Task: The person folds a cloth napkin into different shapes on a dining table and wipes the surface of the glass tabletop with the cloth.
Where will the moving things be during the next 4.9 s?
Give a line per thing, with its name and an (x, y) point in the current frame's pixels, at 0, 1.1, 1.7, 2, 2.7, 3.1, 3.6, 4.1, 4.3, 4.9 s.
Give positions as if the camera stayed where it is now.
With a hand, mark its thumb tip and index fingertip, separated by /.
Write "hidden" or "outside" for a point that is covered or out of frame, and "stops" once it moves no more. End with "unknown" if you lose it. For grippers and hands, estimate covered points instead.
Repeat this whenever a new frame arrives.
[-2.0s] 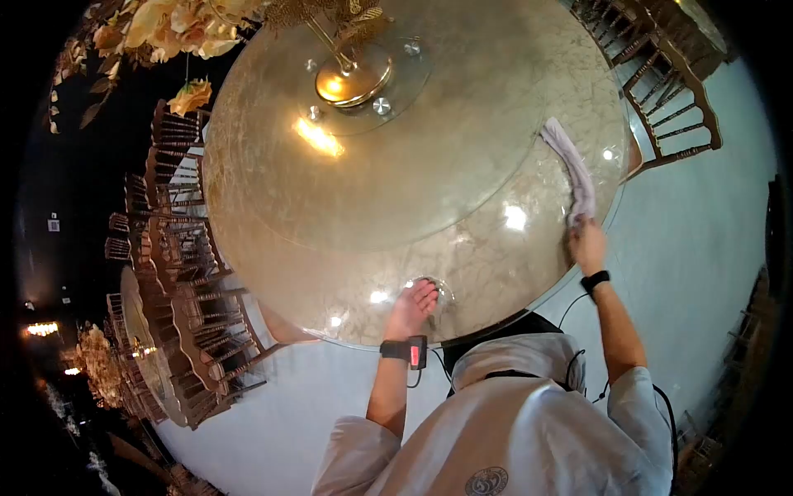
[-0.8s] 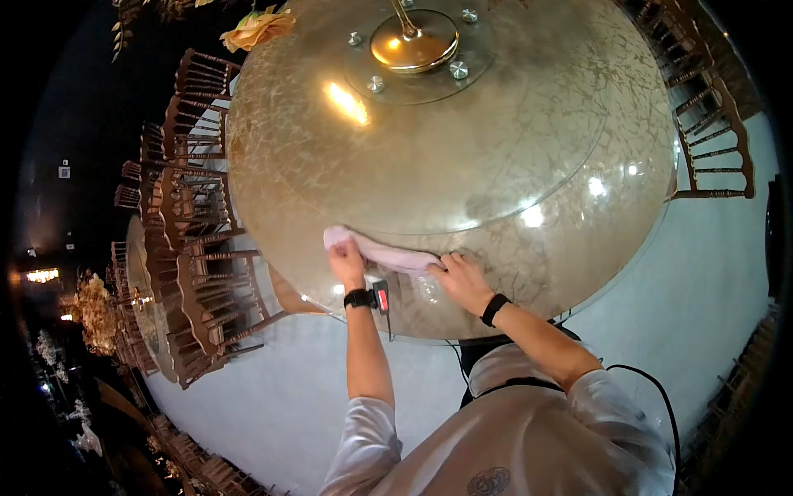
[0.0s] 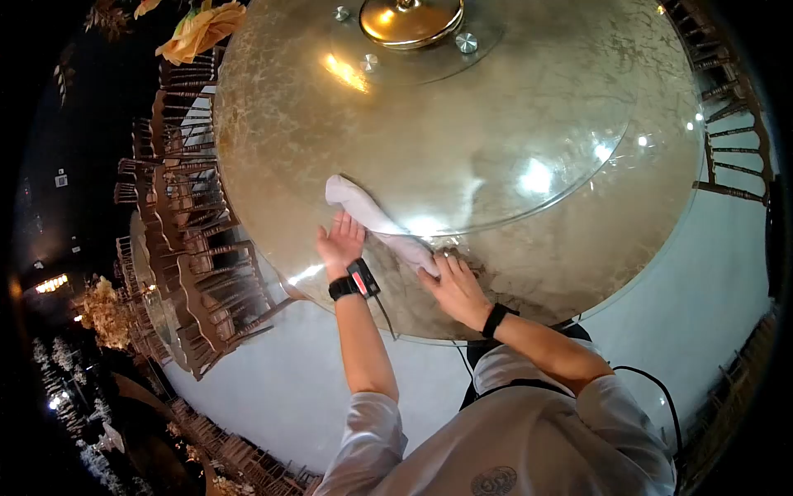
pale pink cloth napkin: (378, 223) (395, 209) (511, 196) (589, 204) (497, 268) (377, 276) (371, 216) (460, 200) (546, 198) (609, 263)
left hand: (314, 227)/(339, 212) (348, 240)/(376, 212) (469, 213)/(492, 199) (582, 230)/(580, 210) (502, 278)/(485, 274) (359, 259)/(345, 262) (319, 229)/(343, 205) (407, 230)/(436, 199) (515, 209)/(535, 192) (581, 298)/(583, 284)
right hand: (437, 286)/(426, 270) (454, 268)/(452, 261) (554, 267)/(555, 259) (589, 288)/(596, 280) (499, 357)/(493, 342) (444, 318)/(430, 304) (424, 284)/(409, 264) (511, 273)/(509, 262) (572, 277)/(570, 272) (541, 319)/(539, 310)

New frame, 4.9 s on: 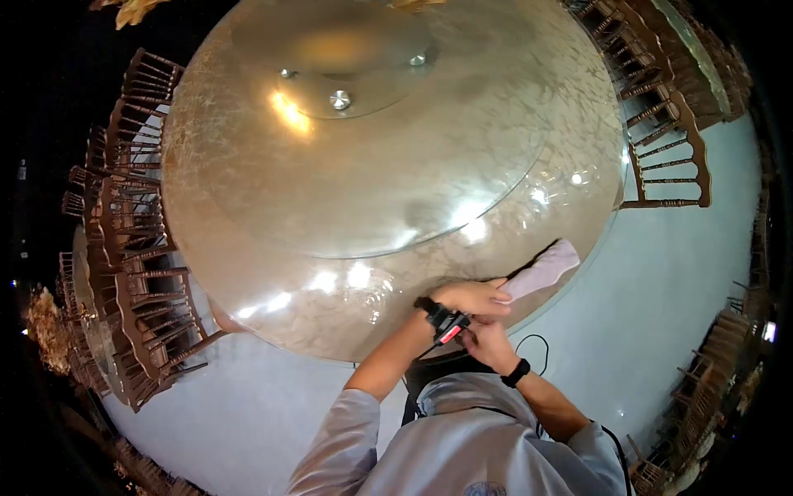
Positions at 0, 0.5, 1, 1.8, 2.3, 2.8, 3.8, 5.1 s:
pale pink cloth napkin: (530, 277) (340, 295) (307, 255) (539, 297) (436, 332) (293, 322) (513, 251) (362, 311)
left hand: (505, 312)/(506, 301) (330, 325)/(334, 319) (258, 260)/(281, 252) (555, 326)/(556, 308) (407, 322)/(401, 295) (271, 312)/(264, 313) (504, 275)/(515, 260) (292, 243)/(305, 251)
right hand: (466, 336)/(463, 328) (356, 358)/(351, 355) (381, 292)/(372, 287) (502, 337)/(502, 322) (391, 363)/(378, 356) (356, 346)/(349, 341) (482, 315)/(484, 307) (418, 367)/(413, 362)

